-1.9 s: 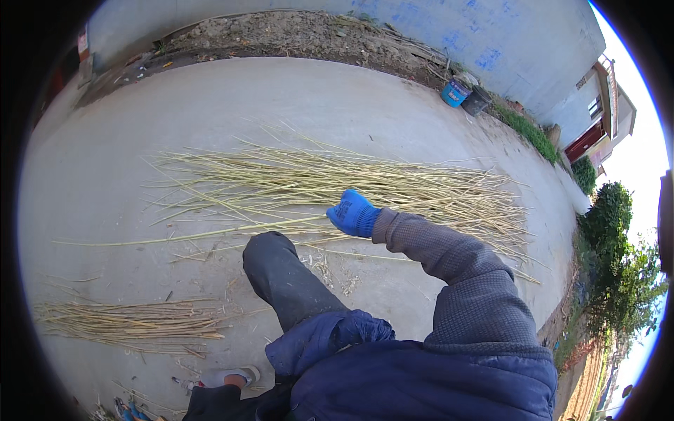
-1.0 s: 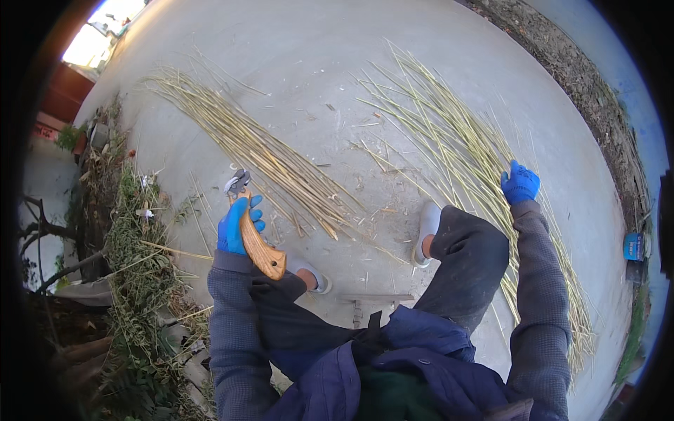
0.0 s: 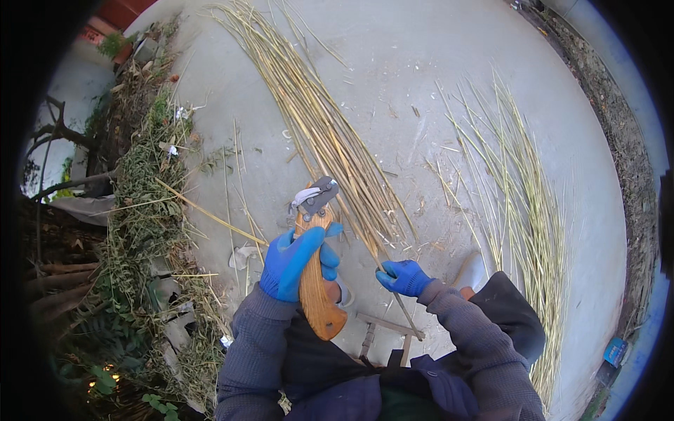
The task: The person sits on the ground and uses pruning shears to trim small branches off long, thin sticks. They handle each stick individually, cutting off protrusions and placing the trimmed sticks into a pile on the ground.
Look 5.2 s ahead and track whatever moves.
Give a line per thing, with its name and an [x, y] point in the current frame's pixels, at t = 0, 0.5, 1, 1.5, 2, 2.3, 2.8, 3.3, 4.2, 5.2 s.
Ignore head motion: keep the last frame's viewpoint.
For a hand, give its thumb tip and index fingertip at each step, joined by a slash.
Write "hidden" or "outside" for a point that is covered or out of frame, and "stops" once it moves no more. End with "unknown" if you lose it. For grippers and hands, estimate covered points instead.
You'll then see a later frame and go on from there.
wooden-handled pruning shears: [313, 256] [302, 263] [362, 406] [361, 397] [361, 391] [375, 398] [392, 359] [403, 342] [395, 358] [408, 367]
long thin tan stick: [329, 174] [364, 188] [453, 171] [459, 194] [447, 244] [463, 259] [450, 192] [424, 188] [396, 243] [419, 248]
left hand: [316, 229]/[329, 229] [303, 236]/[314, 226] [374, 413]/[374, 405] [375, 403]/[372, 394] [374, 398]/[373, 386] [387, 404]/[387, 392] [411, 360]/[413, 344] [421, 331]/[423, 322] [414, 351]/[420, 342] [428, 360]/[431, 347]
right hand: [380, 277]/[388, 277] [415, 315]/[406, 310] [438, 244]/[422, 238] [432, 244]/[428, 247] [425, 300]/[413, 292] [428, 322]/[415, 315] [444, 359]/[444, 336] [437, 338]/[441, 333] [440, 357]/[441, 348] [449, 368]/[436, 361]

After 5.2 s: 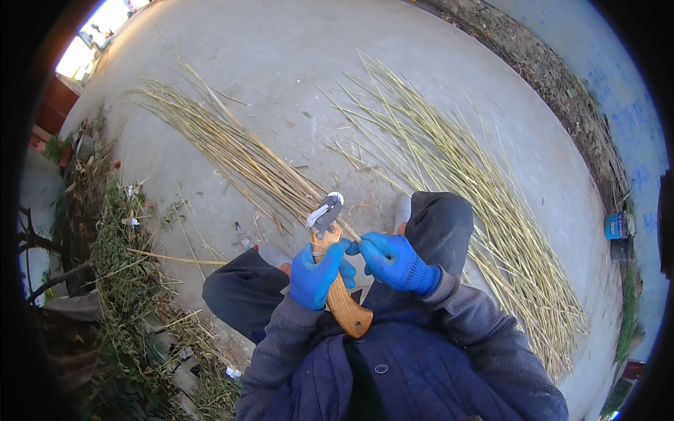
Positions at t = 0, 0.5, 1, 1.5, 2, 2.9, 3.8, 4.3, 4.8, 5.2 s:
wooden-handled pruning shears: [330, 263] [330, 268] [344, 302] [319, 284] [324, 281] [318, 263] [332, 274] [325, 298] [328, 309] [326, 324]
long thin tan stick: [276, 160] [304, 136] [322, 120] [338, 121] [351, 119] [298, 148] [300, 148] [303, 141] [316, 126] [334, 112]
left hand: [338, 245]/[344, 242] [345, 263]/[346, 255] [357, 302]/[350, 295] [338, 286]/[331, 282] [345, 281]/[339, 275] [328, 255]/[334, 247] [343, 272]/[347, 261] [337, 301]/[333, 294] [337, 313]/[328, 302] [338, 330]/[328, 319]
right hand: [364, 248]/[354, 251] [375, 200]/[360, 196] [307, 83]/[292, 97] [329, 96]/[315, 104] [344, 101]/[328, 112] [363, 273]/[354, 260] [372, 269]/[367, 265] [291, 103]/[277, 119] [304, 91]/[290, 102] [324, 74]/[309, 84]

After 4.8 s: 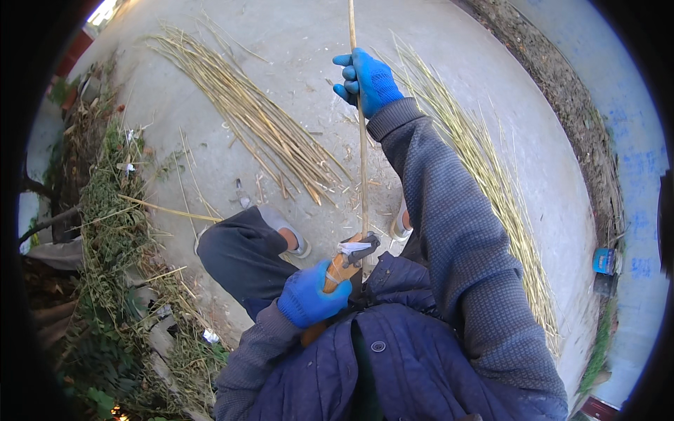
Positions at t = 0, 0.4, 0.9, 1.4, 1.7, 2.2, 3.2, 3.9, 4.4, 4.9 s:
wooden-handled pruning shears: [336, 281] [332, 297] [336, 274] [326, 271] [341, 267] [350, 290] [355, 251] [349, 222] [345, 219] [305, 152]
long thin tan stick: [358, 89] [380, 80] [375, 95] [373, 100] [392, 93] [403, 83] [414, 87] [352, 84] [341, 96] [327, 120]
left hand: [346, 287]/[336, 273] [345, 305]/[334, 292] [348, 276]/[340, 266] [348, 278]/[337, 266] [358, 270]/[354, 266] [361, 293]/[355, 294] [372, 254]/[366, 248] [364, 217]/[366, 214] [357, 201]/[359, 202] [315, 132]/[317, 131]
right hand: [354, 52]/[336, 60] [380, 40]/[360, 47] [375, 84]/[356, 96] [382, 80]/[360, 92] [398, 74]/[376, 80] [404, 45]/[382, 53] [410, 60]/[393, 72] [393, 227]/[385, 210] [387, 248]/[385, 235] [424, 265]/[415, 241]

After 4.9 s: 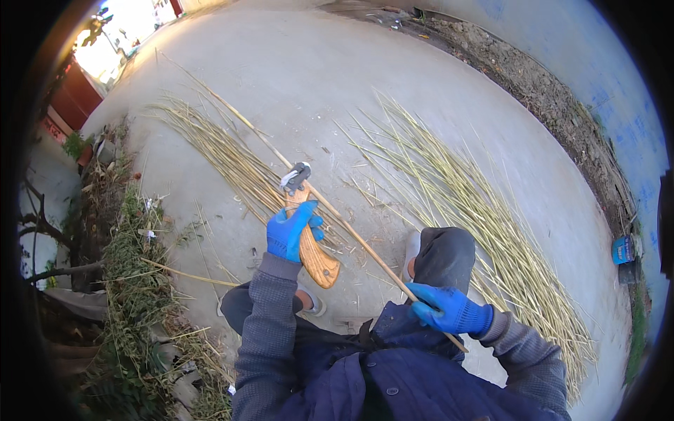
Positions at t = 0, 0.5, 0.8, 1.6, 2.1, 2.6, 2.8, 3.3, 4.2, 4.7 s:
wooden-handled pruning shears: [302, 224] [292, 217] [312, 229] [264, 232] [304, 260] [287, 246] [322, 260] [194, 236] [250, 241] [290, 232]
long thin tan stick: [316, 195] [308, 194] [327, 203] [300, 231] [333, 247] [332, 240] [338, 231] [337, 294] [482, 267] [505, 289]
left hand: [307, 207]/[311, 204] [292, 198]/[294, 196] [314, 210]/[316, 208] [264, 216]/[267, 214] [302, 242]/[306, 240] [282, 225]/[290, 222] [318, 238]/[326, 237] [182, 220]/[185, 217] [269, 235]/[268, 237] [309, 236]/[306, 239]
right hand: [415, 306]/[406, 287] [439, 322]/[436, 316] [425, 308]/[417, 300] [444, 326]/[436, 316] [392, 298]/[390, 299] [406, 295]/[396, 284] [361, 261]/[357, 257] [464, 341]/[461, 333] [490, 278]/[495, 280] [502, 295]/[504, 293]

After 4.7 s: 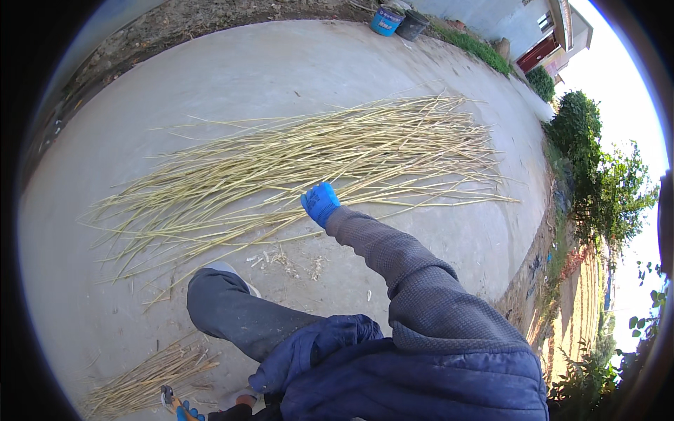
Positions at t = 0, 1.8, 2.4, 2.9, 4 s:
wooden-handled pruning shears: [179, 407] outside outside outside outside
long thin yellow-green stick: hidden [140, 365] [137, 373] [130, 412] [98, 405]
left hand: [182, 394]/[187, 391] outside outside outside outside
right hand: [310, 207]/[309, 202] [194, 329]/[191, 321] [183, 341]/[183, 337] [173, 383]/[185, 383] outside

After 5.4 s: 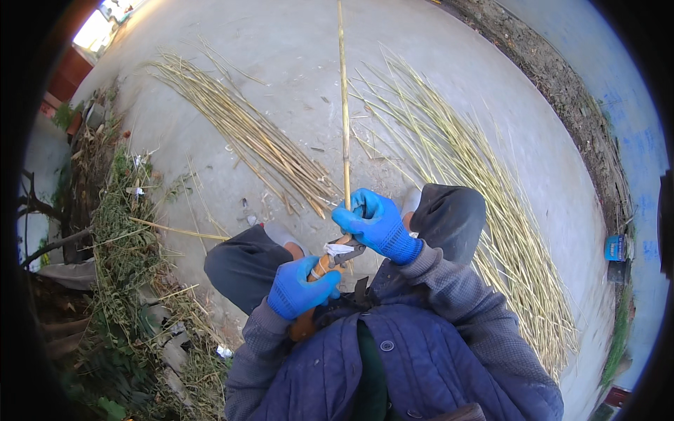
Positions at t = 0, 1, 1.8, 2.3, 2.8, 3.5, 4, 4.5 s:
wooden-handled pruning shears: [319, 277] [332, 270] [351, 280] [354, 251] [342, 212] [349, 169] [258, 144] [336, 196]
long thin yellow-green stick: [344, 111] [368, 92] [409, 78] [422, 93] [394, 98] [340, 85] [331, 162] [348, 156]
left hand: [336, 275]/[332, 275] [346, 268]/[338, 266] [365, 282]/[350, 274] [373, 252]/[360, 249] [366, 206]/[359, 204] [354, 145]/[358, 150] [259, 121]/[262, 121] [334, 168]/[337, 168]
right hand: [337, 215]/[351, 215] [368, 65]/[339, 79] [406, 58]/[388, 72] [428, 67]/[408, 75] [405, 63]/[391, 77] [374, 166]/[368, 154] [451, 271]/[450, 260] [375, 203]/[375, 206]

